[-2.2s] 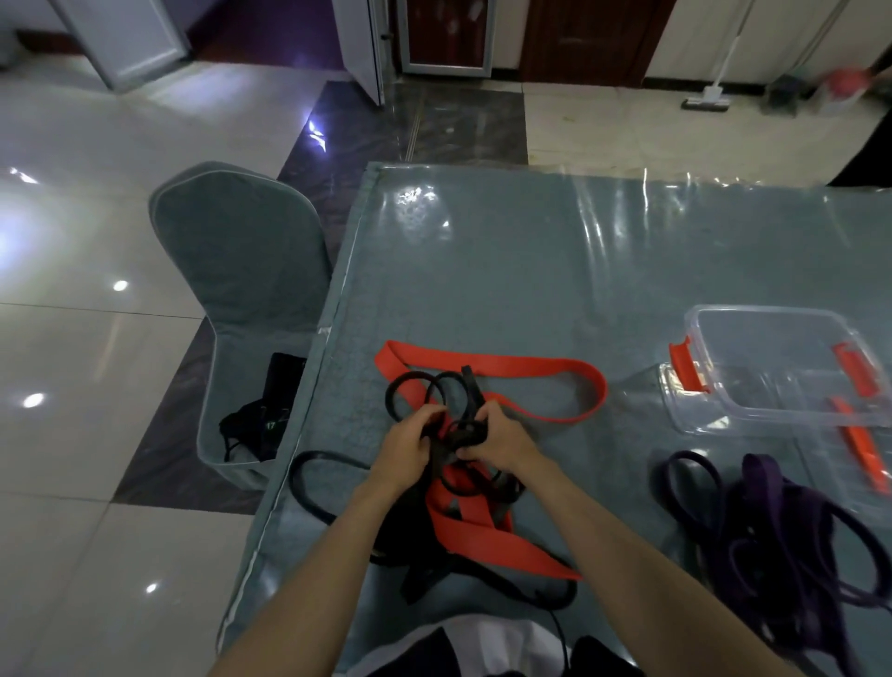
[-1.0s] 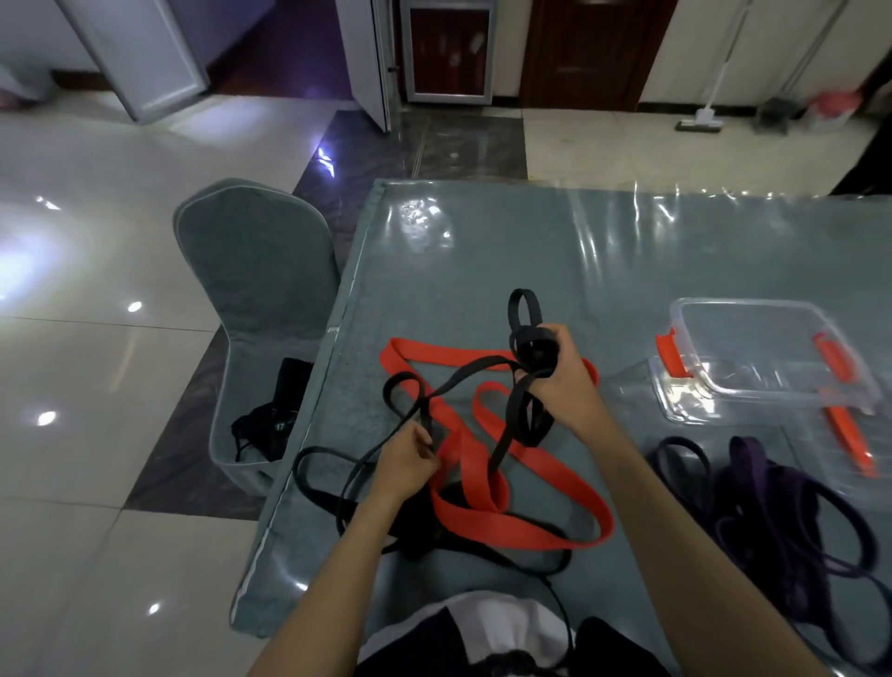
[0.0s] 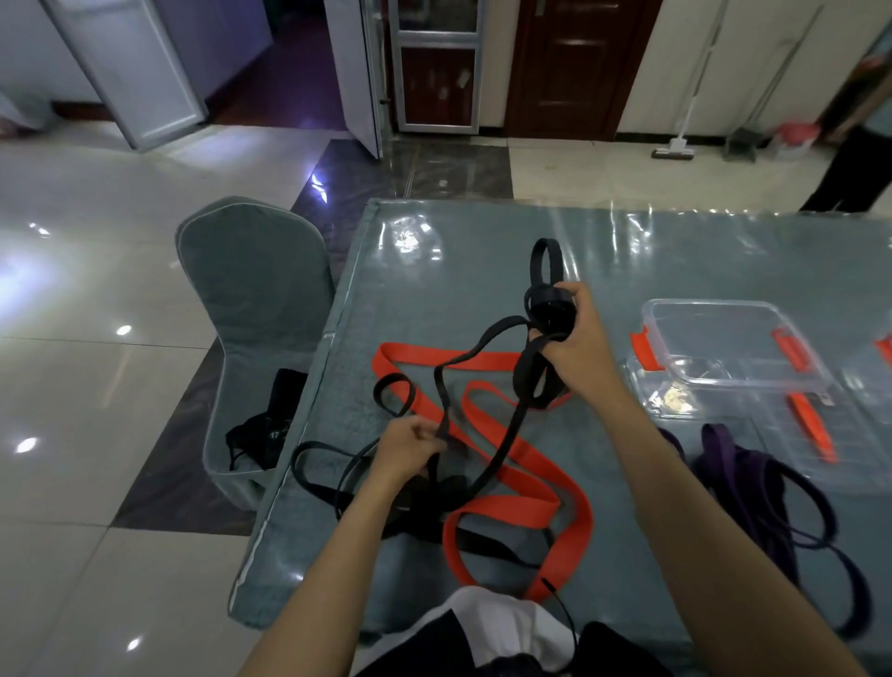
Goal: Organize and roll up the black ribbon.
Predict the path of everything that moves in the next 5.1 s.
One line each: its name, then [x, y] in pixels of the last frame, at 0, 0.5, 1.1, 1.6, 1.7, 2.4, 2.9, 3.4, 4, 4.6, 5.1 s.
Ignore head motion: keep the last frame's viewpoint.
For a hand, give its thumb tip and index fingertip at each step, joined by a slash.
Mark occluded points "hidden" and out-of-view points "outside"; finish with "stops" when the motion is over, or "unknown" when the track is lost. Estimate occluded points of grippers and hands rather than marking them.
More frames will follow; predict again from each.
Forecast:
black ribbon bundle: [530, 370] [574, 427] [540, 449] [515, 456] [514, 455] [514, 448] [518, 449] [483, 452] [519, 416] [739, 478] outside
left hand: [443, 451]/[442, 441] [563, 420]/[561, 401] [497, 426]/[510, 423] [413, 549]/[400, 468] [416, 540]/[401, 469] [405, 505]/[402, 449] [398, 498]/[401, 459] [390, 460]/[376, 438] [495, 407]/[455, 318] [860, 488]/[810, 387] outside
right hand: [538, 338]/[550, 297] [573, 429]/[588, 384] [552, 456]/[553, 413] [526, 465]/[522, 416] [527, 463]/[523, 416] [521, 456]/[522, 416] [518, 457]/[523, 415] [526, 456]/[531, 414] [560, 421]/[570, 384] [839, 489]/[869, 444] outside

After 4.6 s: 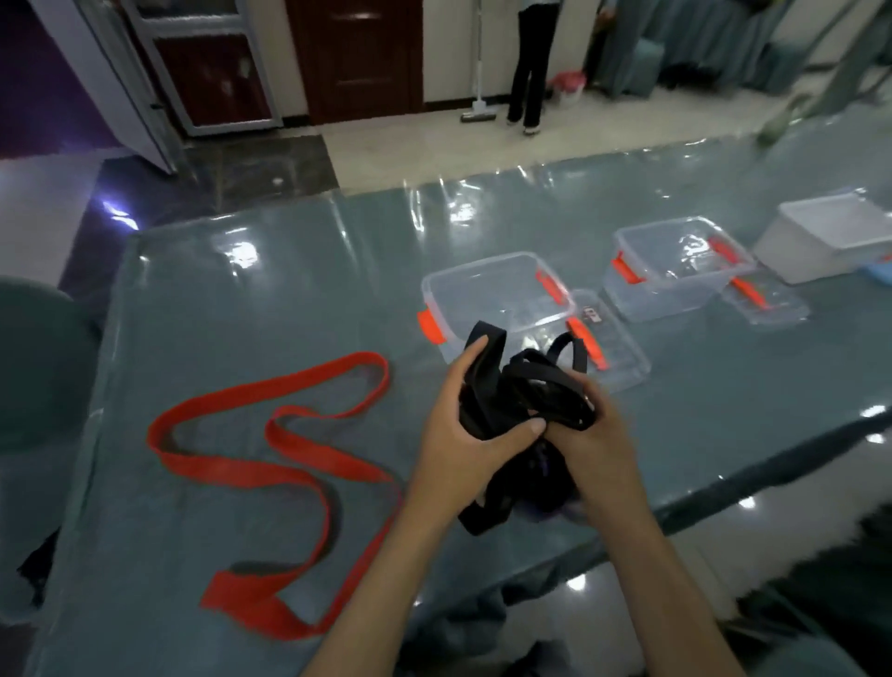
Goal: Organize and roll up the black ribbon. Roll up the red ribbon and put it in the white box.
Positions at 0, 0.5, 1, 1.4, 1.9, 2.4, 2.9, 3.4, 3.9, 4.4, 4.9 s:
black ribbon bundle: [519, 419] [677, 393] [766, 356] [795, 329] [701, 382] [712, 381] [709, 376] stops
left hand: [532, 423]/[486, 346] [765, 375]/[733, 302] [844, 325]/[821, 262] [851, 296]/[827, 243] [757, 368]/[735, 319] [756, 363]/[728, 322] [732, 360]/[708, 340] [611, 386]/[602, 374] [528, 443]/[516, 434] [394, 472]/[354, 453] [350, 478]/[339, 482]
right hand: [532, 423]/[544, 377] [767, 401]/[770, 348] [866, 314]/[852, 306] [868, 282]/[870, 277] [759, 361]/[745, 338] [789, 343]/[767, 332] [770, 339]/[759, 337] [674, 373]/[666, 368] [575, 414]/[562, 405] [506, 437]/[502, 431] [364, 460]/[363, 457]

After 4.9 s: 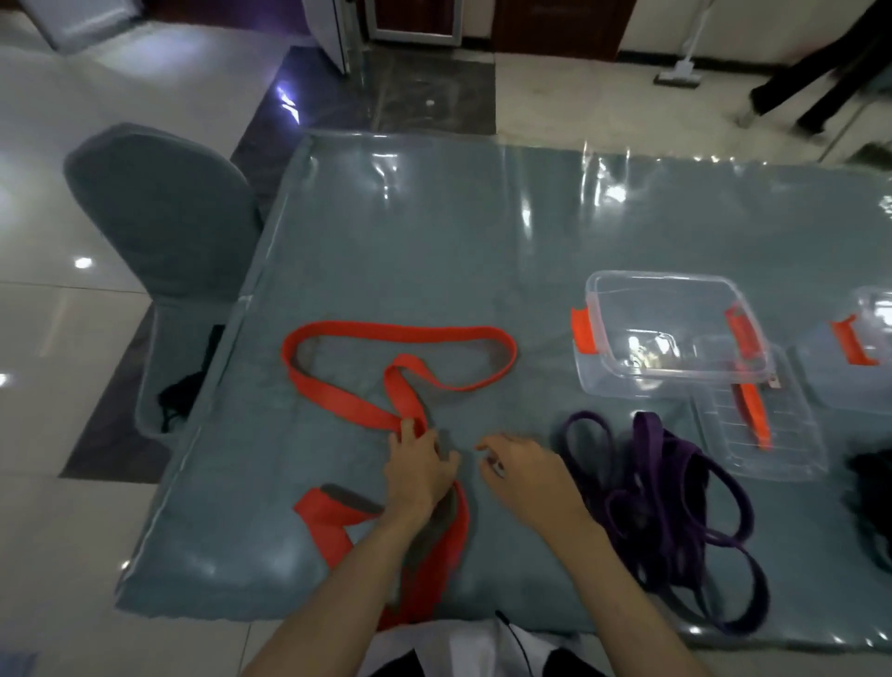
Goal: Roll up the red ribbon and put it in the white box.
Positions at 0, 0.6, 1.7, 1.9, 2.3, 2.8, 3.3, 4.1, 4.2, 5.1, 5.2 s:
red ribbon: [397, 433] [334, 409] [334, 424] [401, 427] [626, 458] outside outside outside outside outside outside
left hand: [449, 457]/[437, 455] [305, 431]/[278, 407] [286, 437]/[273, 426] [348, 418]/[336, 405] [594, 463]/[596, 420] outside outside outside outside outside outside
right hand: [480, 458]/[477, 451] [412, 386]/[404, 328] [431, 389]/[424, 379] [470, 424]/[467, 412] [726, 485]/[720, 466] outside outside outside outside outside outside

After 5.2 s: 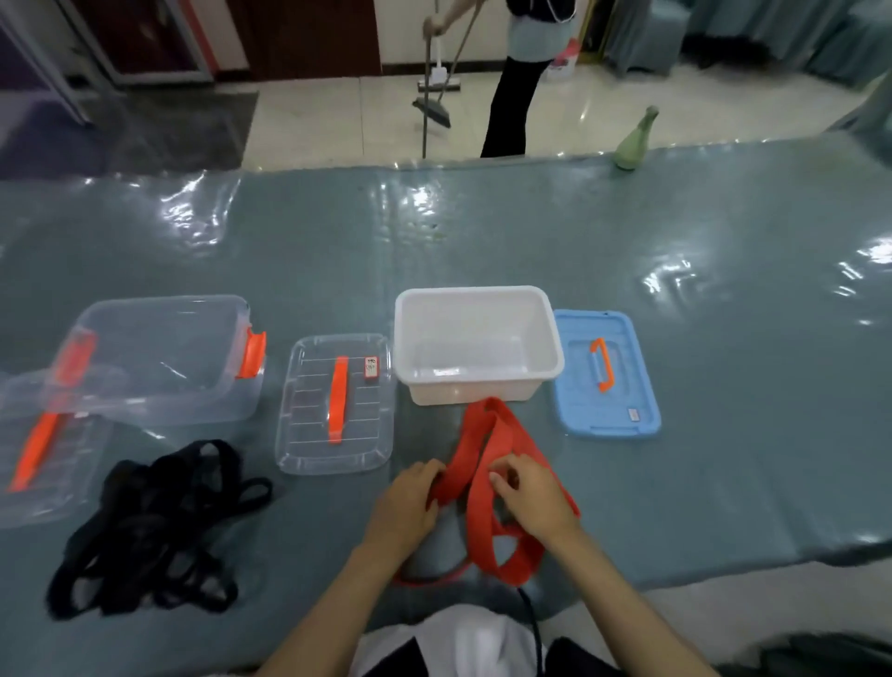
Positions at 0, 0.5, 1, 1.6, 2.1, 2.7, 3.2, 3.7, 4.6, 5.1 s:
red ribbon: [491, 486] [479, 486] [477, 494] [491, 490] [523, 464] [578, 444] [578, 458] [594, 459] [550, 443] [553, 428]
left hand: [432, 506]/[446, 476] [433, 495]/[436, 464] [487, 482]/[458, 452] [485, 477]/[474, 474] [507, 441]/[497, 391] [603, 404]/[576, 386] [577, 438]/[571, 417] [603, 436]/[588, 422] [561, 406]/[552, 389] [562, 393]/[552, 364]
right hand: [491, 478]/[489, 474] [504, 474]/[497, 462] [491, 504]/[484, 486] [508, 455]/[505, 446] [534, 386]/[528, 359] [594, 376]/[596, 343] [612, 402]/[607, 375] [641, 412]/[639, 394] [582, 386]/[554, 389] [587, 385]/[586, 362]

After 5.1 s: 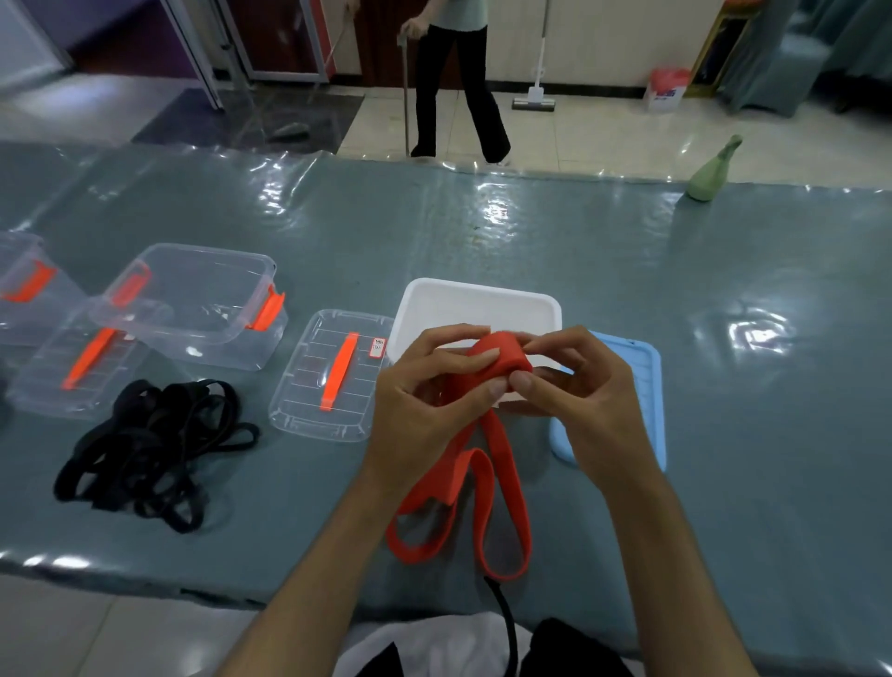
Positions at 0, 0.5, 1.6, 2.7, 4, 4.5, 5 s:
red ribbon: [477, 416] [477, 412] [514, 432] [491, 403] [498, 364] [509, 369] [511, 397]
left hand: [497, 383]/[491, 351] [489, 368]/[485, 335] [531, 400]/[525, 375] [527, 378]/[506, 329] [512, 319]/[504, 285] [530, 347]/[503, 271] [523, 381]/[512, 334]
right hand: [519, 378]/[529, 357] [504, 377]/[524, 357] [564, 399]/[573, 391] [541, 358]/[547, 301] [552, 321]/[565, 300] [548, 334]/[564, 302] [552, 371]/[562, 343]

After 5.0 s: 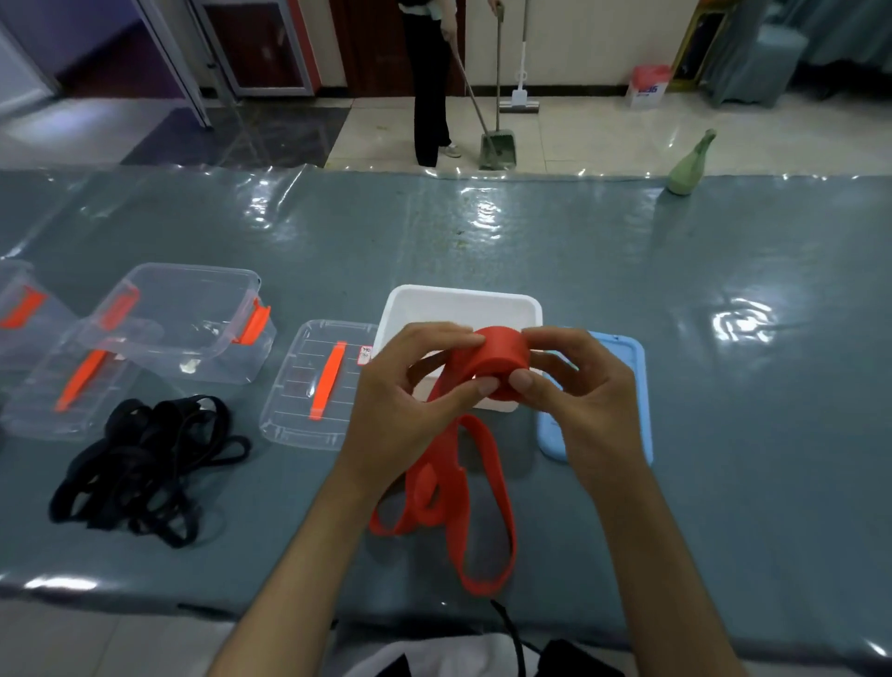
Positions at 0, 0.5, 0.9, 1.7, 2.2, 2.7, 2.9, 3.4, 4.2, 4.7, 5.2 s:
red ribbon: [477, 398] [493, 376] [480, 310] [459, 185] [492, 136] [462, 243] [460, 239] [485, 228] [476, 194] [514, 177] [538, 172]
left hand: [489, 382]/[476, 336] [509, 361]/[476, 295] [487, 284]/[444, 214] [444, 128]/[425, 49] [498, 76]/[460, 6] [455, 223]/[418, 156] [446, 230]/[426, 149] [502, 220]/[437, 128] [442, 178]/[429, 93] [482, 175]/[445, 79] [499, 160]/[443, 75]
right hand: [514, 371]/[524, 343] [529, 351]/[545, 320] [513, 258]/[547, 211] [509, 116]/[572, 121] [540, 66]/[607, 40] [499, 214]/[529, 136] [488, 222]/[516, 179] [545, 183]/[566, 187] [514, 191]/[549, 101] [555, 180]/[600, 124] [579, 158]/[634, 128]

